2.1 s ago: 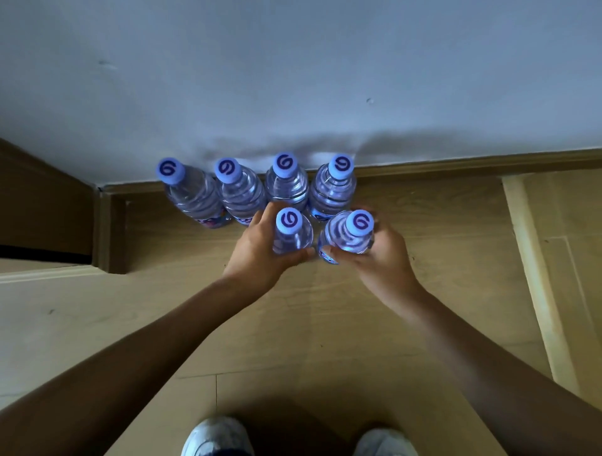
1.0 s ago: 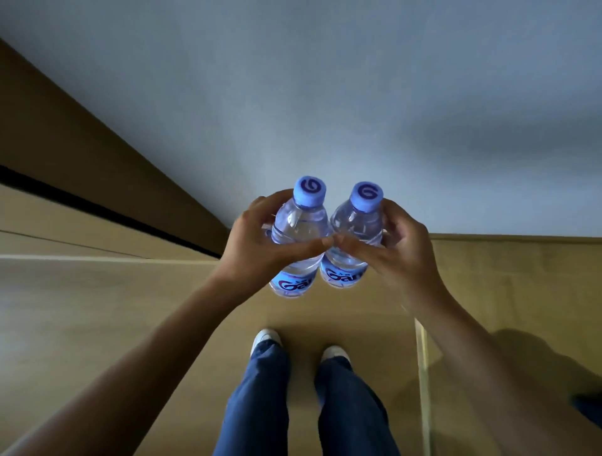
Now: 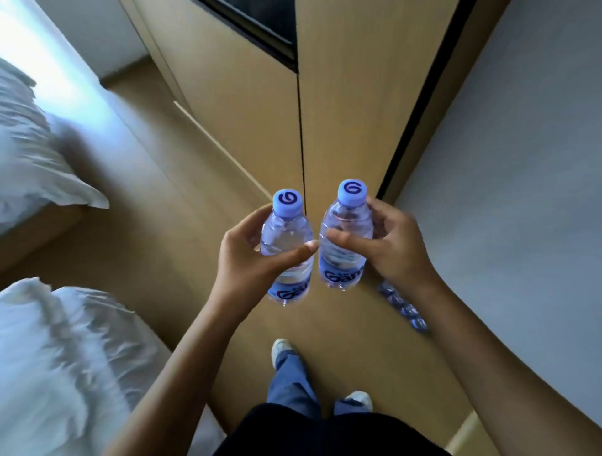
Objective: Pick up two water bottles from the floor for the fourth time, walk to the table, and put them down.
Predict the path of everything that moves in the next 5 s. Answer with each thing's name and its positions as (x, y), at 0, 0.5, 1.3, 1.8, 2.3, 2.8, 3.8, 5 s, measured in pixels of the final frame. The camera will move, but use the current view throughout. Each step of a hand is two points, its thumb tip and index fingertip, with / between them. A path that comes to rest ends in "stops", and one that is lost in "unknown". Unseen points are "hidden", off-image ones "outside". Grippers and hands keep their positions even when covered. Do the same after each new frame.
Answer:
clear water bottle with blue cap: (288, 248) (123, 213) (32, 61) outside outside outside outside outside
clear water bottle with blue cap: (345, 236) (182, 186) (76, 32) outside outside outside outside outside
left hand: (315, 247)/(300, 218) (137, 199)/(116, 177) (34, 36)/(10, 25) outside outside outside outside outside
right hand: (329, 234)/(337, 210) (161, 188)/(170, 163) (55, 30)/(58, 15) outside outside outside outside outside

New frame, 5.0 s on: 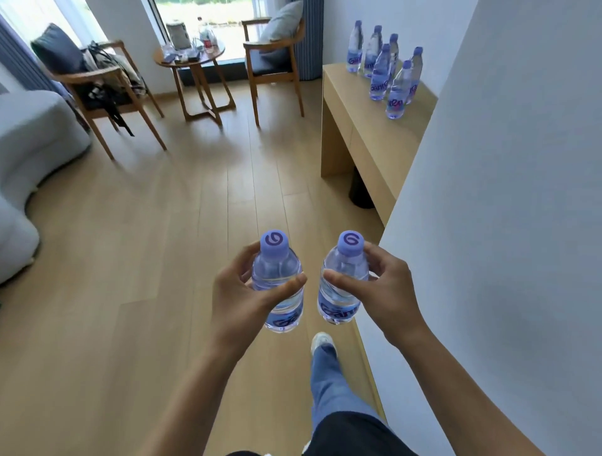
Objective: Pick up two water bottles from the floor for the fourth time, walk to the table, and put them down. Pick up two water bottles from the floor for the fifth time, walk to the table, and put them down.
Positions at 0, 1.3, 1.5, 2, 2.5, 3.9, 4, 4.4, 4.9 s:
clear water bottle with blue cap: (278, 282) (337, 42) (366, 47) (414, 63) (432, 80) (425, 80) stops
clear water bottle with blue cap: (342, 278) (359, 54) (388, 54) (444, 60) (458, 83) (452, 86) stops
left hand: (306, 282)/(286, 248) (349, 53)/(349, 38) (377, 59)/(377, 44) (421, 76)/(417, 63) (436, 93)/(432, 78) (448, 42)/(455, 34) (449, 23)/(456, 15) outside outside
right hand: (326, 274)/(340, 246) (354, 57)/(367, 53) (382, 59)/(394, 54) (437, 62)/(452, 59) (450, 83)/(466, 84) (464, 48)/(492, 42) (464, 29)/(491, 24) outside outside

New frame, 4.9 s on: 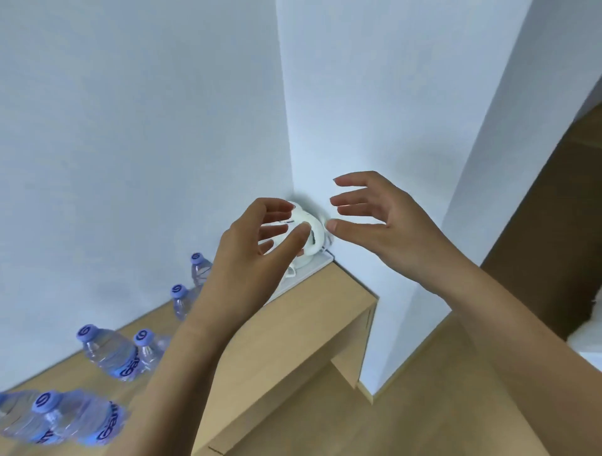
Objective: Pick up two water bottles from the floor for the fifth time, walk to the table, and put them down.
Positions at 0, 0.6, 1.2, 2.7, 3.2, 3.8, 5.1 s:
left hand: (305, 223)/(299, 208) outside outside outside outside outside outside
right hand: (327, 221)/(333, 182) outside outside outside outside outside outside

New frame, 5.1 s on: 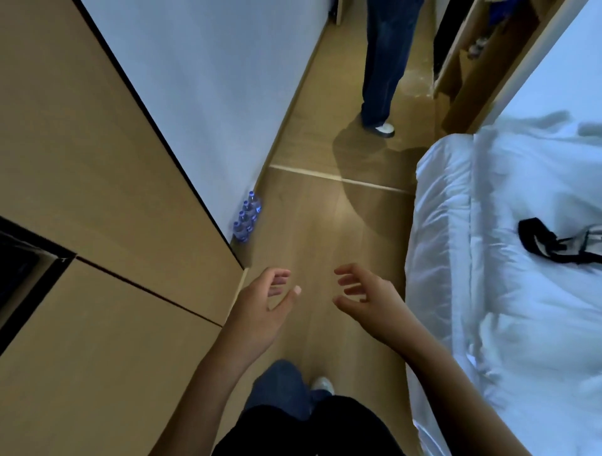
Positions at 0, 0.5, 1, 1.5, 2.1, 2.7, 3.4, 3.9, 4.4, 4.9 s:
clear water bottle with blue cap: (248, 211) (248, 211) (248, 211) (248, 211) (248, 211) (248, 211) (248, 211) (248, 209) (255, 209) (260, 205)
clear water bottle with blue cap: (253, 202) (253, 202) (253, 202) (253, 202) (253, 202) (253, 202) (253, 202) (254, 201) (258, 198) (263, 194)
left hand: (299, 286)/(296, 273) (284, 155)/(280, 147) (274, 103)/(269, 101) (266, 94)/(260, 98) (254, 115)/(248, 120) (261, 153)/(253, 156) (257, 197)/(246, 198) (254, 204)/(243, 206) (260, 205)/(250, 203) (262, 198)/(253, 199)
right hand: (331, 296)/(332, 270) (308, 158)/(306, 146) (291, 107)/(286, 101) (276, 96)/(267, 96) (266, 104)/(258, 104) (268, 140)/(263, 139) (260, 192)/(252, 188) (257, 203)/(251, 196) (260, 200)/(256, 193) (262, 194)/(258, 190)

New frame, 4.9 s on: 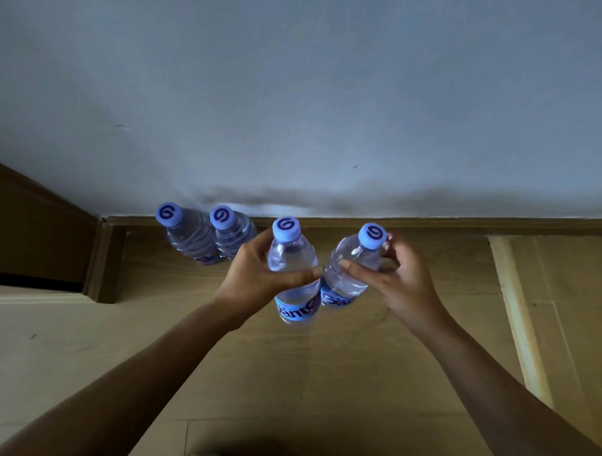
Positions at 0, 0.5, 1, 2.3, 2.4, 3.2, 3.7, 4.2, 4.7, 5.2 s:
clear water bottle with blue cap: (293, 271) (282, 169) hidden hidden hidden hidden hidden hidden hidden hidden
clear water bottle with blue cap: (352, 266) (416, 155) hidden hidden hidden hidden hidden hidden hidden hidden
left hand: (318, 275)/(303, 239) (340, 151)/(315, 121) unknown
right hand: (338, 266)/(358, 241) (408, 121)/(400, 103) unknown

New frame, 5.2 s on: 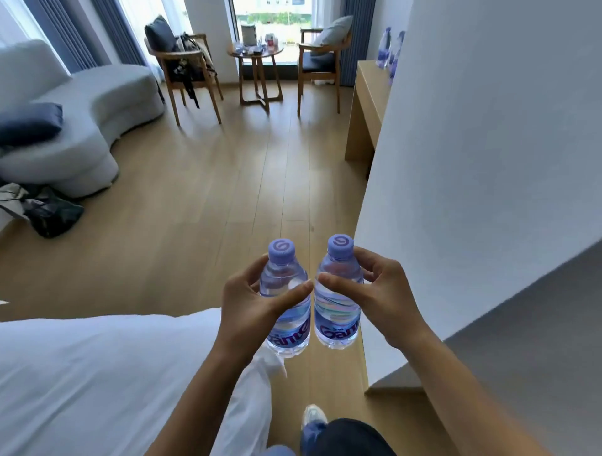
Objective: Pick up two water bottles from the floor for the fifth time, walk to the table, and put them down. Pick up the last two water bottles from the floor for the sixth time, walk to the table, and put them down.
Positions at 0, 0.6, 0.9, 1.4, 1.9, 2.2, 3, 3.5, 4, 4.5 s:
clear water bottle with blue cap: (285, 298) (264, 116) (271, 82) (304, 39) (335, 30) (355, 27) (399, 58) (402, 69) stops
clear water bottle with blue cap: (339, 292) (296, 121) (297, 87) (323, 47) (349, 31) (366, 32) (411, 59) (413, 69) stops
left hand: (311, 287)/(297, 263) (277, 109)/(272, 103) (283, 77)/(279, 72) (313, 34)/(310, 32) (344, 29)/(343, 24) (362, 28)/(364, 23) (406, 60)/(407, 54) (405, 74)/(405, 64) (402, 76)/(405, 67) (399, 72)/(403, 66)
right hand: (321, 277)/(326, 257) (288, 110)/(293, 105) (289, 79)/(294, 75) (316, 40)/(321, 37) (345, 22)/(351, 26) (363, 27)/(371, 27) (409, 57)/(418, 53) (410, 69)/(419, 64) (407, 75)/(418, 71) (405, 71)/(426, 71)

